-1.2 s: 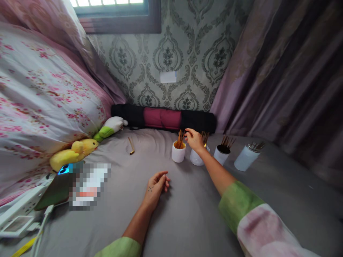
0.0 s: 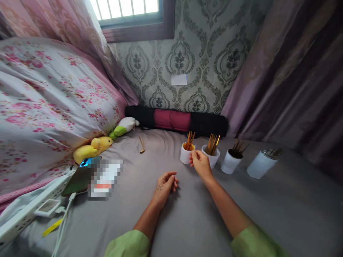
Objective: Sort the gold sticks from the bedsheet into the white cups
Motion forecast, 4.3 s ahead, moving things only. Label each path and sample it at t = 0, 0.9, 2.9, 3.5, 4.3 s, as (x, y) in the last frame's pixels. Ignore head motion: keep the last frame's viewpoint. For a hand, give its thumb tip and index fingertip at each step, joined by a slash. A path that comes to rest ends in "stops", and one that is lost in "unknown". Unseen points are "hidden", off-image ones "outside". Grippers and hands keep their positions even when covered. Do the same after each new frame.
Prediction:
left hand: (176, 174)/(177, 174) (173, 167)/(172, 168) (144, 150)/(144, 149) stops
right hand: (192, 151)/(190, 154) (187, 165)/(184, 171) stops

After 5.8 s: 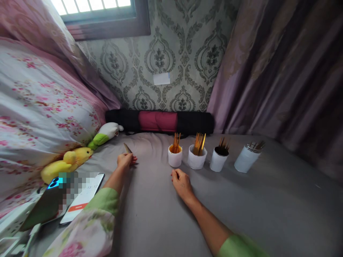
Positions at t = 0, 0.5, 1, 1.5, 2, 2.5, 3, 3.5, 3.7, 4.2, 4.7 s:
gold stick: (129, 150) (133, 153) (139, 158) (147, 161) (152, 160) (157, 158) (162, 158) (168, 161) (169, 163) (172, 173) (173, 175)
left hand: (134, 155)/(133, 155) (139, 159)/(139, 158) (147, 167)/(146, 163) (155, 173)/(155, 169) (159, 177)/(160, 171) (161, 179)/(162, 173) (162, 180)/(165, 174) (164, 182)/(168, 176) (164, 182)/(169, 177) (164, 184)/(170, 178) (165, 184)/(170, 180)
right hand: (174, 171)/(171, 176) (174, 171)/(171, 176) (173, 171)/(171, 176) (173, 171)/(171, 176) (173, 171)/(171, 176) (172, 171)/(170, 173) (172, 170)/(169, 172) (172, 169)/(169, 170) (173, 169)/(169, 169) stops

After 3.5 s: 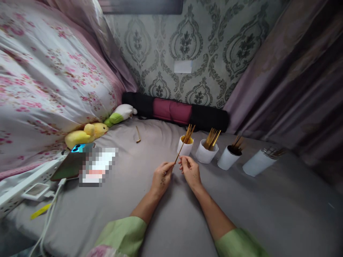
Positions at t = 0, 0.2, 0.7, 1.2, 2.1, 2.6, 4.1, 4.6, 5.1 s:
gold stick: (180, 149) (181, 152) (183, 161) (183, 163) (185, 158) (187, 157) stops
left hand: (173, 167)/(178, 163) (174, 168)/(178, 165) (173, 169)/(179, 166) (174, 170)/(179, 167) (173, 169)/(175, 168) (174, 171)/(177, 167) (178, 173)/(180, 168) stops
right hand: (183, 158)/(179, 158) (184, 158)/(180, 158) (187, 156)/(181, 156) (187, 156)/(182, 156) (185, 157)/(182, 157) (187, 156)/(184, 156) (195, 149)/(191, 148) (202, 143)/(198, 142) (202, 142)/(200, 141)

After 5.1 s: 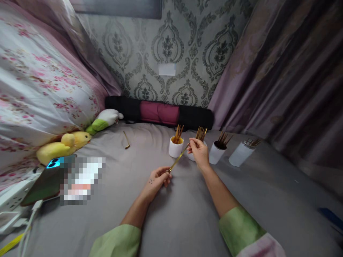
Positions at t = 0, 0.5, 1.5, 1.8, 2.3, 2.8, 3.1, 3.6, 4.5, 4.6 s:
gold stick: (181, 155) (180, 154) (190, 135) (191, 129) (188, 130) (185, 134) (184, 135) (182, 136) stops
left hand: (171, 172)/(172, 168) (170, 172)/(171, 167) (166, 169)/(167, 165) (165, 169)/(166, 164) (164, 168)/(165, 163) (163, 167)/(164, 163) stops
right hand: (191, 141)/(189, 139) (191, 139)/(191, 139) (205, 117)/(205, 118) (204, 113)/(204, 112) (195, 116)/(195, 116) (189, 122)/(189, 122) (188, 125)/(187, 124) (186, 127)/(185, 127) (184, 125)/(182, 124) (184, 125)/(181, 124)

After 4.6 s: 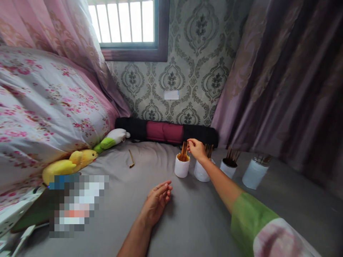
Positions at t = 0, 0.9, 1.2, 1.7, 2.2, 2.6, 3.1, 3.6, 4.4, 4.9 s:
left hand: (169, 185)/(170, 181) (169, 186)/(170, 181) (169, 186)/(170, 182) (170, 187)/(170, 182) (169, 187)/(170, 182) (170, 187)/(170, 182) (168, 183)/(168, 181) (157, 171)/(157, 170) (141, 166)/(140, 166) (133, 166)/(133, 166)
right hand: (189, 142)/(186, 141) (192, 141)/(189, 141) (192, 142)/(190, 144) (187, 152)/(184, 156) (182, 168)/(179, 175) (181, 174)/(177, 180) (181, 176)/(177, 182) stops

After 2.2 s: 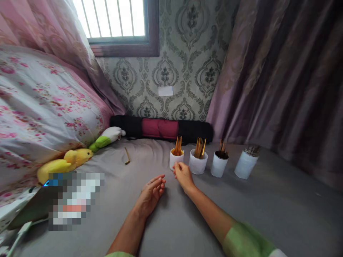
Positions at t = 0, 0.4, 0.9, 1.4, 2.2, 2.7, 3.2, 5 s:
left hand: (163, 180)/(164, 175) (164, 180)/(165, 175) (162, 177)/(162, 175) (153, 166)/(152, 165) (137, 162)/(135, 162) (129, 163)/(129, 162) (128, 159)/(128, 157) (130, 161)/(131, 158)
right hand: (176, 162)/(173, 169) (175, 168)/(172, 174) (175, 170)/(172, 176) stops

